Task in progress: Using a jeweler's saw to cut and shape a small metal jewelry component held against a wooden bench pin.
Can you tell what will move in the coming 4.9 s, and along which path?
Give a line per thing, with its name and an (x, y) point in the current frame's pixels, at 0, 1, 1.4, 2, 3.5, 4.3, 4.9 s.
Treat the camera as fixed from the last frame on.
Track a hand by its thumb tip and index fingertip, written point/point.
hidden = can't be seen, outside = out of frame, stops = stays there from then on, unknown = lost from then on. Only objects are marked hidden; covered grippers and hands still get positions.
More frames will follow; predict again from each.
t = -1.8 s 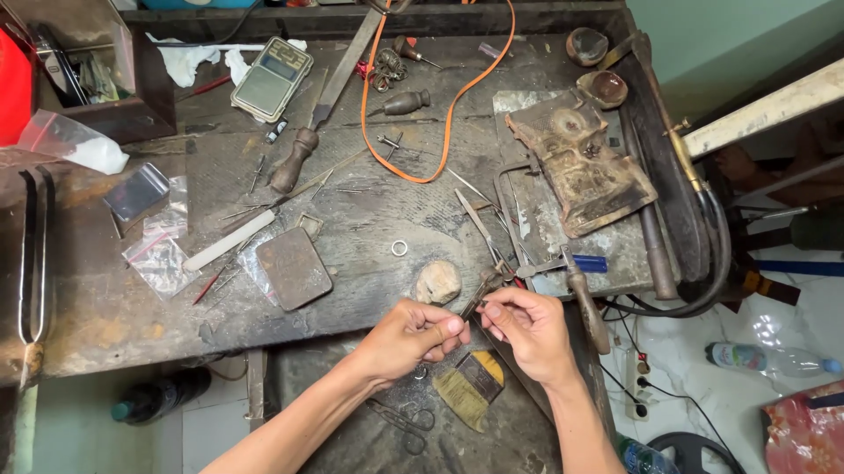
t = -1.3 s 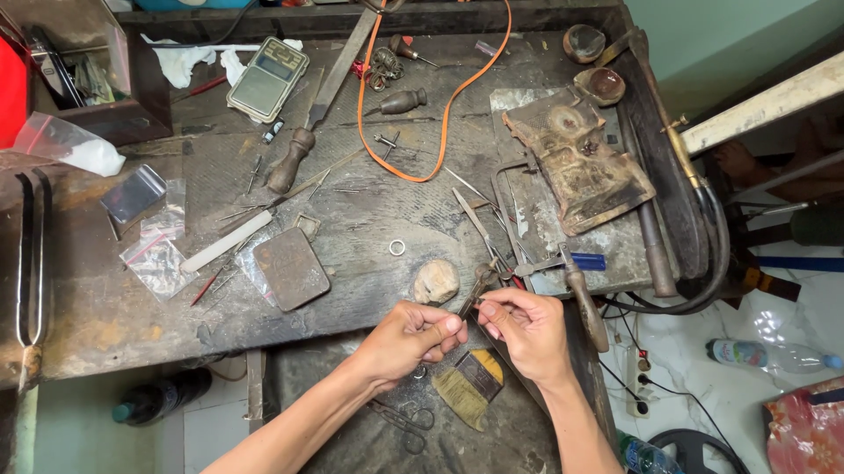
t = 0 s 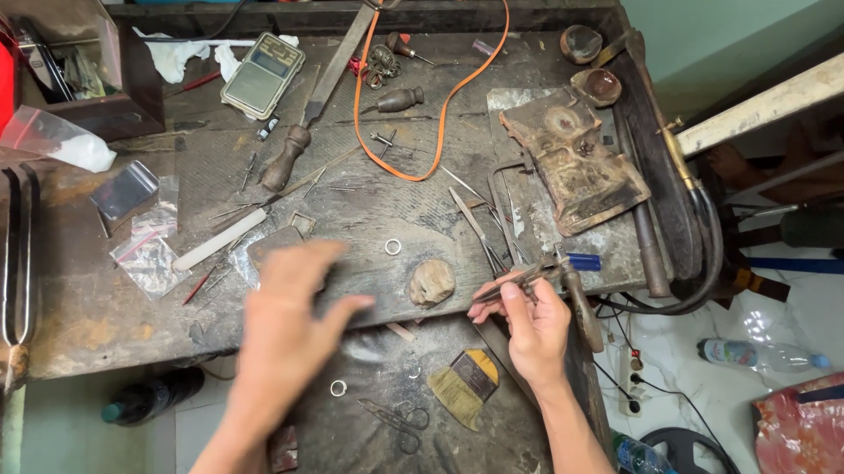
metal spring dividers: (514, 282) (510, 261) (510, 264) stops
flat dark rectangular block: (273, 246) (434, 267) (430, 275) (431, 279) stops
left hand: (370, 300)/(341, 248) (452, 302)/(420, 228) (456, 309)/(411, 231) (460, 309)/(409, 237) stops
right hand: (505, 287)/(494, 289) (489, 274)/(498, 253) (486, 277)/(493, 256) (483, 277)/(490, 258) (479, 280)/(483, 263) stops

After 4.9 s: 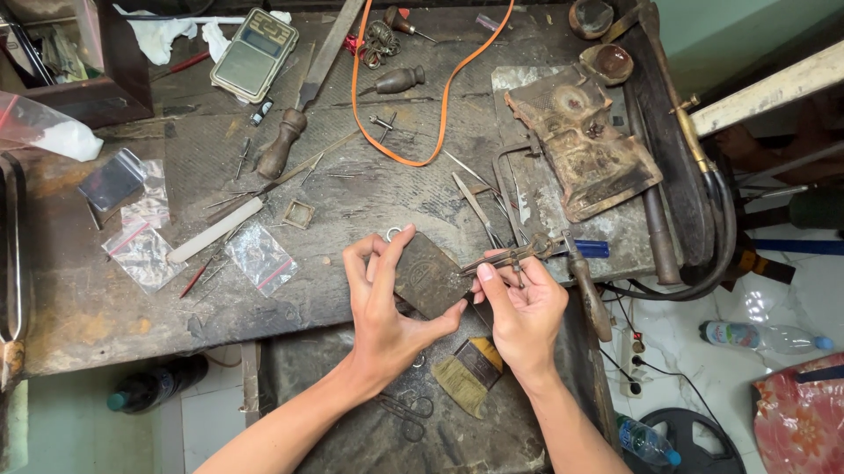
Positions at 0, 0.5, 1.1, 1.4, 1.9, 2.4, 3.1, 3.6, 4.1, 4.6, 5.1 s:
flat dark rectangular block: (430, 276) (430, 276) (430, 276) (429, 276) (429, 276) (426, 272) (160, 191) stops
wide silver ring: (394, 233) (394, 233) (394, 233) (394, 233) (394, 233) (394, 233) (394, 233) (394, 233) (394, 233) (394, 233) (426, 245)
left hand: (461, 301)/(411, 230) (463, 302)/(411, 230) (462, 301)/(411, 231) (462, 301)/(411, 231) (462, 302)/(411, 232) (457, 300)/(406, 226) (209, 201)/(101, 174) (487, 293)/(490, 271) (488, 283)/(483, 290) (451, 272)/(456, 280) (424, 251)/(427, 232)
right hand: (482, 270)/(486, 254) (482, 270)/(486, 258) (485, 272)/(488, 264) (481, 272)/(485, 260) (482, 272)/(485, 260) (489, 268)/(491, 254) (493, 264)/(490, 263) (506, 264)/(496, 255) (505, 268)/(502, 263) (483, 279)/(492, 260) (475, 258)/(481, 244)

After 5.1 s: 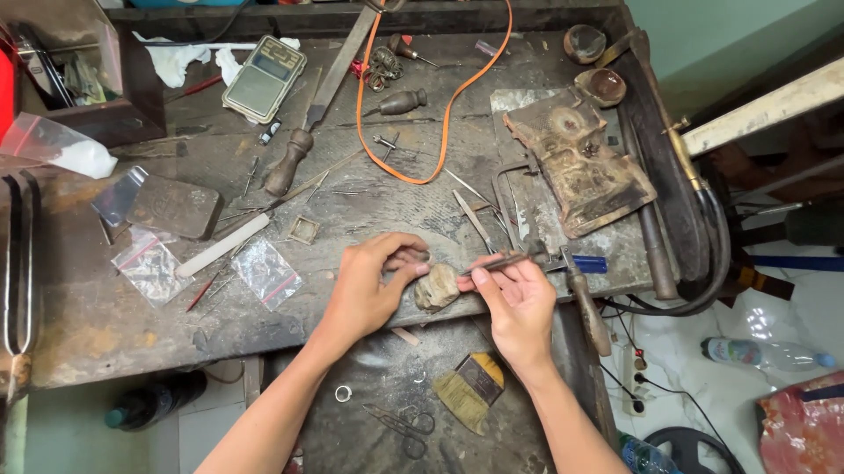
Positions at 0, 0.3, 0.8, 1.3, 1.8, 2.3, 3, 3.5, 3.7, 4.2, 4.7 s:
metal spring dividers: (504, 262) (490, 237) (496, 224) (498, 249) (492, 242) (491, 238) (487, 240) (489, 239) (487, 240) (485, 239) (482, 234)
wide silver ring: (427, 261) (445, 255) stops
left hand: (426, 267)/(428, 248) (439, 261)/(449, 243) (445, 265)/(447, 245) (444, 267)/(445, 243) (444, 264)/(444, 243) (443, 266)/(446, 248) (446, 258)/(450, 252) (440, 265)/(444, 248) (442, 266)/(443, 247) (441, 264)/(444, 256) (440, 261)/(444, 259)
right hand: (475, 273)/(482, 260) (466, 255)/(492, 220) (474, 237)/(497, 206) (476, 258)/(499, 233) (474, 251)/(495, 225) (473, 248)/(490, 220) (472, 249)/(488, 222) (471, 248)/(487, 223) (469, 248)/(485, 222) (466, 246)/(480, 224) (467, 245)/(474, 226)

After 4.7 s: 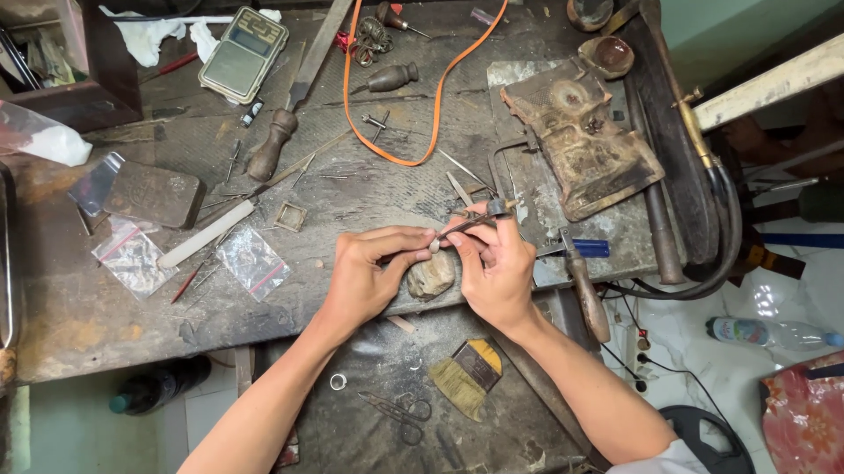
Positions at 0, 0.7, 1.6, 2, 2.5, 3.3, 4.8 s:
metal spring dividers: (475, 220) (473, 224) (472, 231) (471, 235) (469, 237) (472, 234) (469, 240)
right hand: (459, 231)/(467, 211) (459, 232)/(467, 213) (452, 234)/(463, 222) (451, 239)/(462, 225) stops

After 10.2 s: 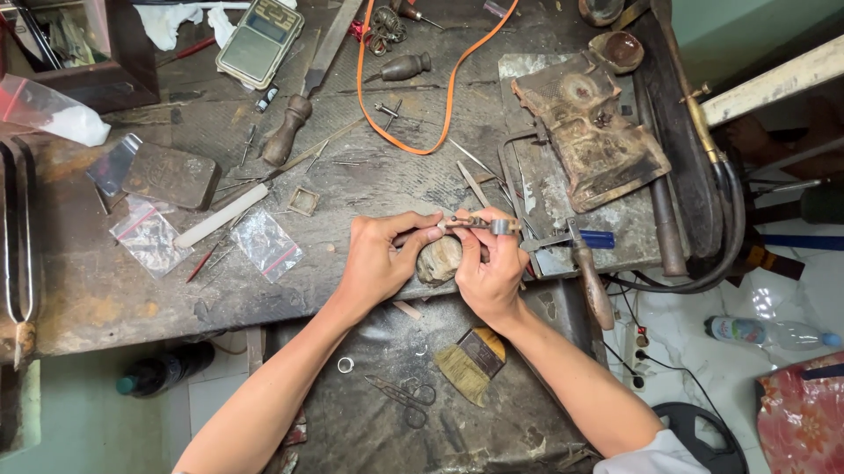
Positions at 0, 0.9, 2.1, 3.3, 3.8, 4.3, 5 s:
right hand: (461, 223)/(473, 213) (460, 224)/(472, 212) (460, 225)/(472, 211) (460, 224)/(470, 209) (464, 215)/(479, 200) stops

